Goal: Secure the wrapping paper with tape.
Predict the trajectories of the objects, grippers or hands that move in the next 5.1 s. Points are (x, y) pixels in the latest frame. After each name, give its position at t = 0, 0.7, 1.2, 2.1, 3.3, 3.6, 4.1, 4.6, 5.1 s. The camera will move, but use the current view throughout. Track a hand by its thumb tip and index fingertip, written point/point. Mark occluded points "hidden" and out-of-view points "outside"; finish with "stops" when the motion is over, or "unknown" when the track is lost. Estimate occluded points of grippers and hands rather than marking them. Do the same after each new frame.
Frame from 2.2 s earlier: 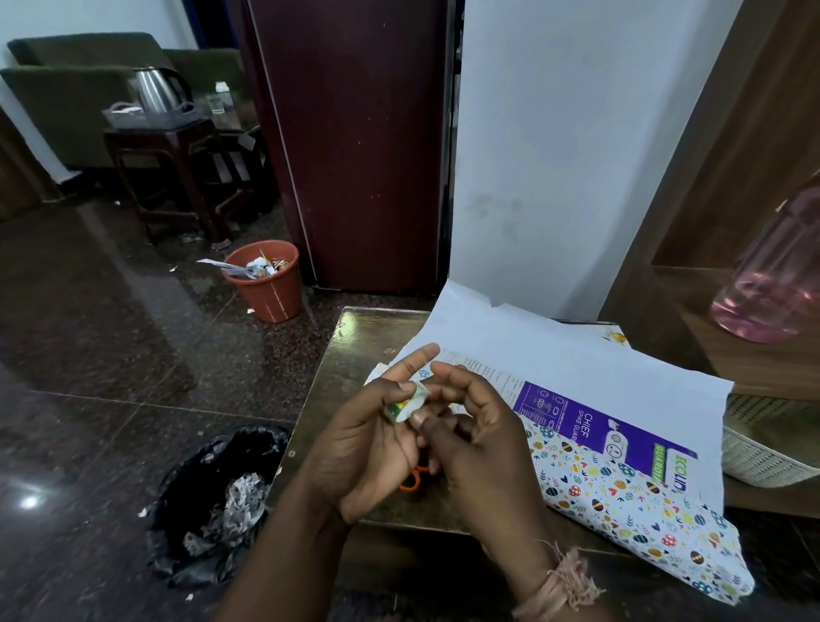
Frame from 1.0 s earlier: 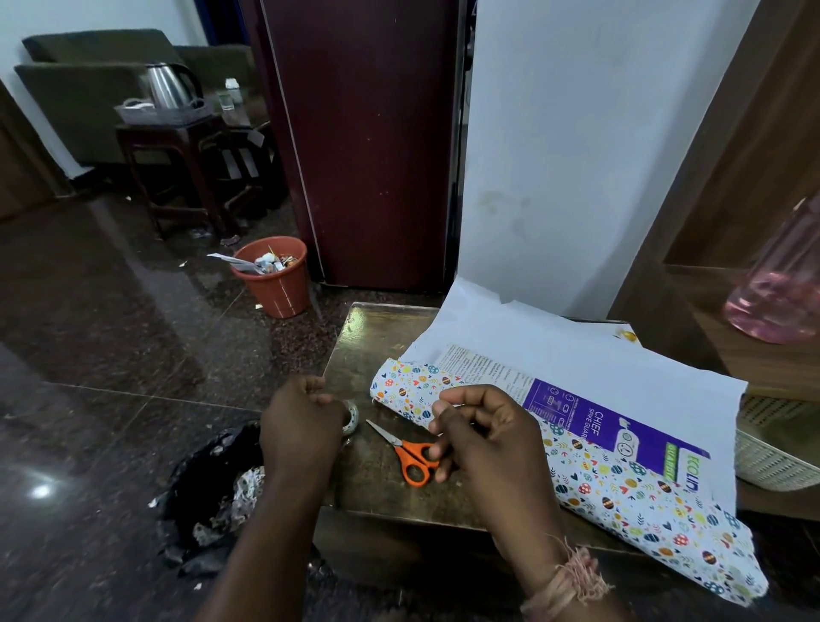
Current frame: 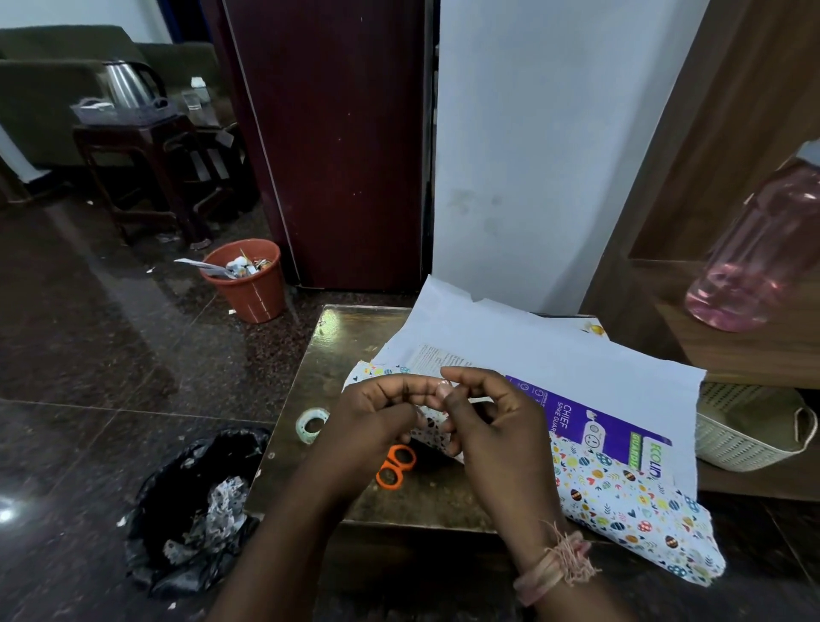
colourful patterned wrapping paper: (557, 417) (557, 417) (585, 436) (586, 424) (562, 415) (558, 413) (561, 417) (561, 415) (553, 411)
small strip of clear tape: (445, 387) (534, 402) (659, 439) (625, 445) (630, 458) (629, 450) (632, 449) (630, 437) hidden
left hand: (412, 420)/(446, 393) (504, 435)/(533, 398) (580, 476)/(598, 452) (615, 493)/(617, 471) (611, 495)/(620, 464) (553, 462)/(564, 432) (496, 424)/(474, 378) (505, 428)/(472, 372) (477, 416)/(470, 364)
right hand: (446, 386)/(443, 375) (544, 401)/(539, 408) (670, 435)/(667, 441) (633, 449)/(627, 447) (618, 460)/(630, 449) (621, 450)/(631, 445) (629, 439)/(633, 444) (626, 428)/(637, 434) (599, 422)/(613, 412)

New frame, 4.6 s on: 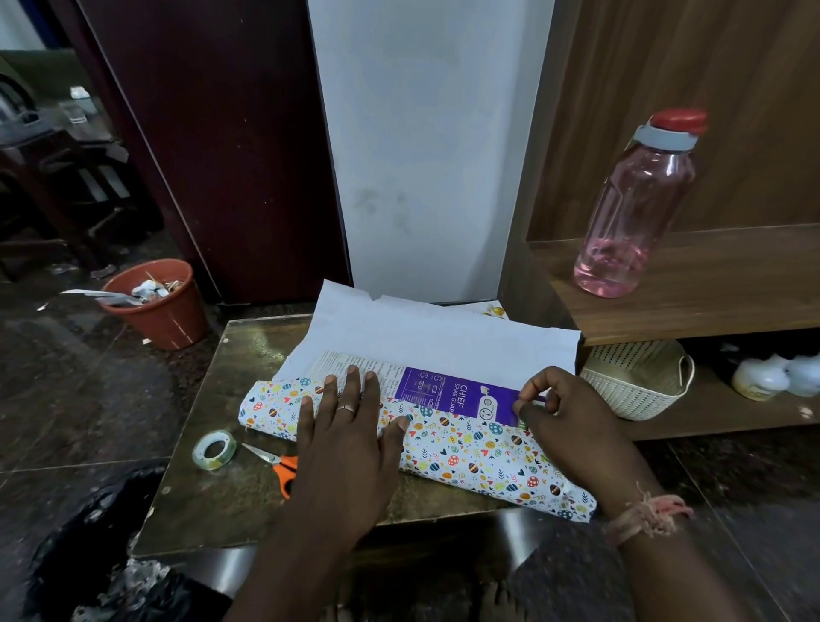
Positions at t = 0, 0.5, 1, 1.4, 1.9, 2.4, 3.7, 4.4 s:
colourful patterned wrapping paper: (420, 398) (416, 396) (410, 398) (414, 401) (414, 413) (412, 413) (390, 423) (392, 414)
purple and white box: (429, 390) (429, 390) (429, 390) (429, 390) (429, 390) hidden (414, 399) hidden
left hand: (397, 419)/(373, 368) (372, 411)/(367, 361) (373, 408)/(348, 364) (392, 412)/(360, 384) (393, 410)/(360, 384) (355, 405)/(339, 388) (281, 366)/(284, 369) (287, 379)/(254, 374)
right hand: (515, 399)/(523, 403) (488, 398)/(501, 386) (485, 399)/(491, 383) (453, 342)/(466, 300) (445, 334)/(445, 327) (438, 452)/(450, 453) (471, 398)/(474, 404) (410, 482)/(425, 408)

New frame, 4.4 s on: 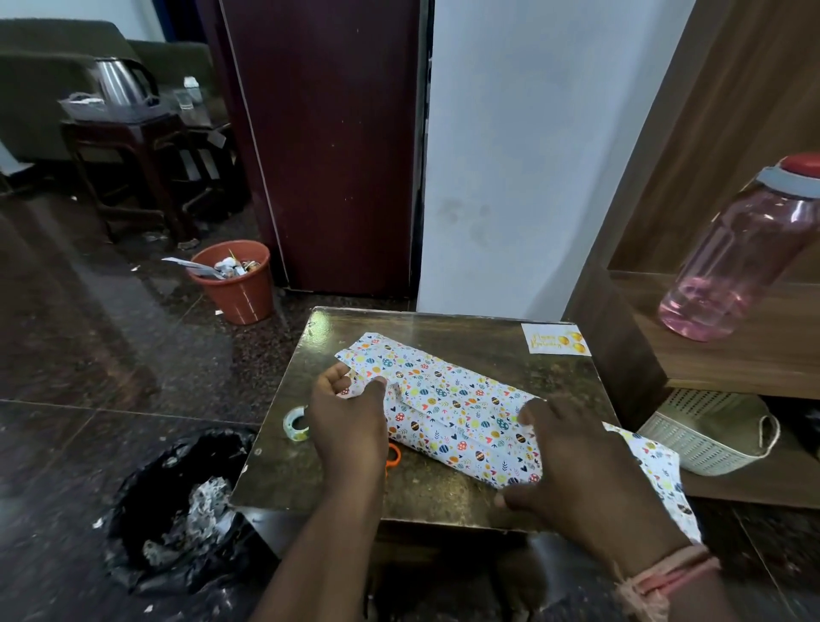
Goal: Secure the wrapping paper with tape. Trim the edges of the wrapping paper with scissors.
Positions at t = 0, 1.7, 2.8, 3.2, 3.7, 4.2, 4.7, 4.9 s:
orange-handled scissors: (392, 454) (392, 454) (392, 454) (392, 454) (392, 454) (419, 479) (545, 468) (585, 495)
colourful patterned wrapping paper: (477, 421) (496, 404) (497, 413) (504, 397) (537, 446) stops
left hand: (380, 369)/(350, 360) (436, 394)/(448, 396) (469, 398)/(451, 383) (445, 422)/(481, 399) (376, 459)/(389, 444) (408, 473)/(412, 462) (515, 475)/(542, 437) (533, 509)/(571, 489)
right hand: (491, 490)/(510, 420) (517, 432)/(472, 375) (537, 421)/(507, 415) (535, 410)/(511, 382) (564, 386)/(543, 375) (569, 400)/(547, 391) (533, 428)/(514, 441) (531, 490)/(513, 490)

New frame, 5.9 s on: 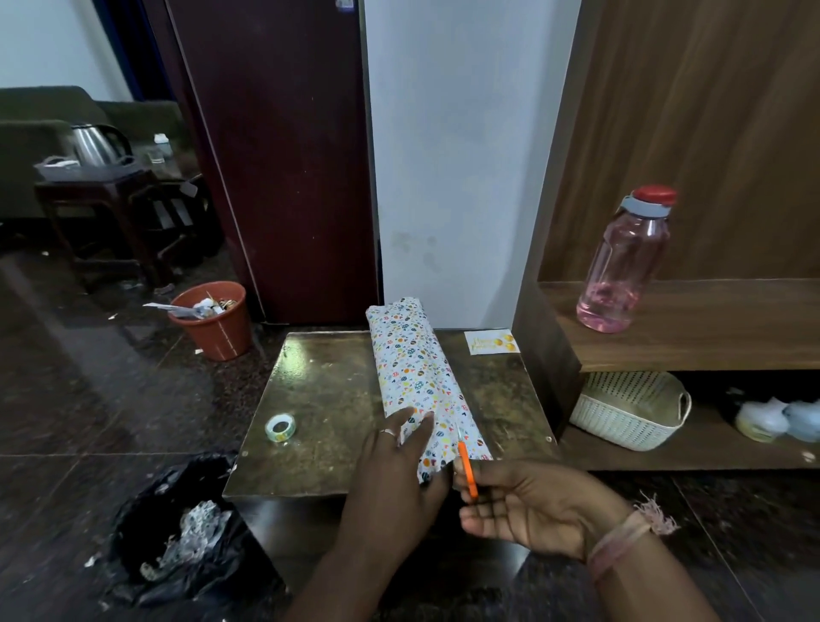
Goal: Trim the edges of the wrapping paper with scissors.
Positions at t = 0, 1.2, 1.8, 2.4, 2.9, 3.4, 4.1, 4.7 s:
orange-handled scissors: (464, 459) (461, 508) (458, 500) (457, 484) (458, 477) (450, 466) (438, 450) (440, 447)
left hand: (442, 471)/(433, 415) (438, 469)/(430, 433) (437, 470)/(428, 427) (429, 498)/(431, 435) (422, 492)/(434, 436) (422, 500)/(435, 441) (428, 488)/(437, 444) (427, 485)/(437, 442)
right hand: (454, 475)/(448, 488) (458, 538)/(463, 556) (453, 530)/(457, 549) (447, 519)/(456, 535) (455, 514)/(463, 532) (453, 505)/(457, 521) (441, 480)/(451, 503) (438, 474)/(448, 495)

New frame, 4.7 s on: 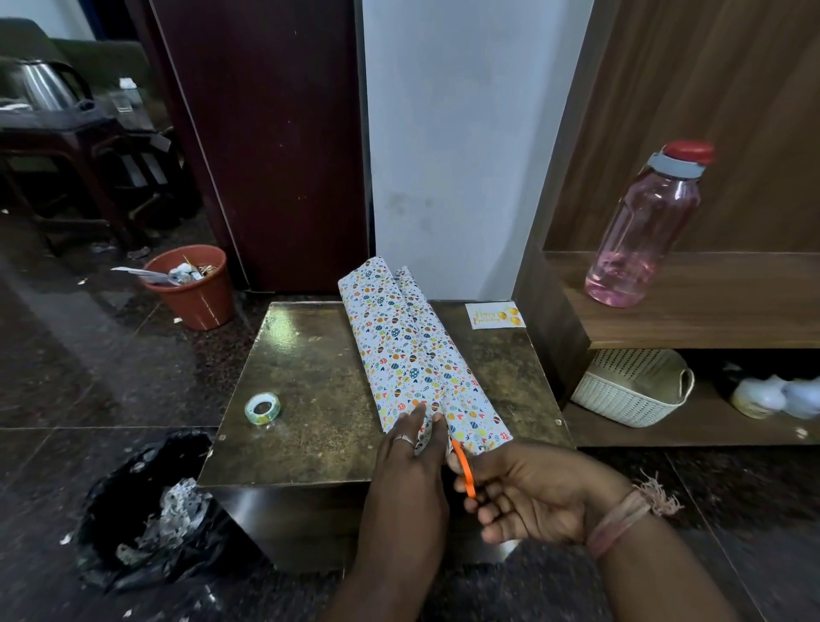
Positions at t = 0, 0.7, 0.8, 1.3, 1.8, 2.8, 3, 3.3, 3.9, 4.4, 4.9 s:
orange-handled scissors: (460, 454) (459, 449) (460, 449) (461, 453) (479, 445) (515, 358) (479, 372) (463, 378) (462, 377) (465, 380) (458, 387)
small scrap of wrapping paper: hidden hidden hidden hidden hidden (477, 395) (452, 388) (452, 389) (450, 393) (449, 396) (446, 407)
left hand: (428, 475)/(439, 427) (425, 471)/(438, 431) (424, 470)/(436, 428) (422, 479)/(438, 431) (430, 474)/(429, 407) (454, 399)/(467, 384) (436, 399)/(440, 382) (450, 398)/(462, 388) (441, 400)/(448, 393) (437, 398)/(442, 389) (442, 402)/(451, 400)
right hand: (444, 468)/(454, 491) (442, 462)/(452, 486) (443, 464)/(453, 487) (451, 470)/(453, 481) (472, 475)/(475, 492) (496, 379)/(487, 378) (470, 393)/(465, 388) (459, 397)/(451, 389) (463, 400)/(460, 390) (459, 404)/(445, 397) (458, 406)/(450, 396)

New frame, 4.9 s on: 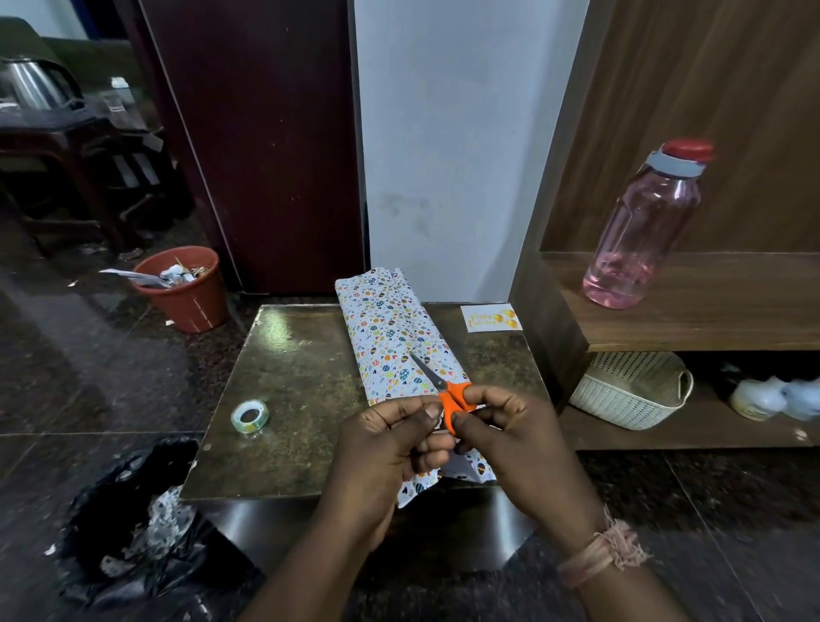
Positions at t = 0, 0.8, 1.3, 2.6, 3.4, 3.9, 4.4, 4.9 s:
orange-handled scissors: (451, 395) (460, 385) (452, 387) (525, 355) (472, 363) (477, 367) (456, 442) (448, 447)
colourful patterned wrapping paper: (404, 365) (405, 366) (402, 367) (416, 377) (417, 374) (404, 382) (396, 373) (400, 368)
small scrap of wrapping paper: (438, 417) hidden hidden (511, 373) (496, 360) stops
left hand: (435, 411)/(445, 408) (441, 419)/(450, 406) (426, 413)/(438, 410) (405, 401)/(414, 383) (418, 401)/(404, 359) (424, 414)/(396, 371) (430, 428)/(402, 373) (426, 423)/(409, 371)
right hand: (452, 414)/(443, 405) (452, 408)/(451, 396) (446, 410)/(442, 398) (517, 374)/(521, 370) (465, 382)/(466, 384) (468, 385)/(467, 396) (448, 456)/(439, 482) (442, 441)/(432, 503)

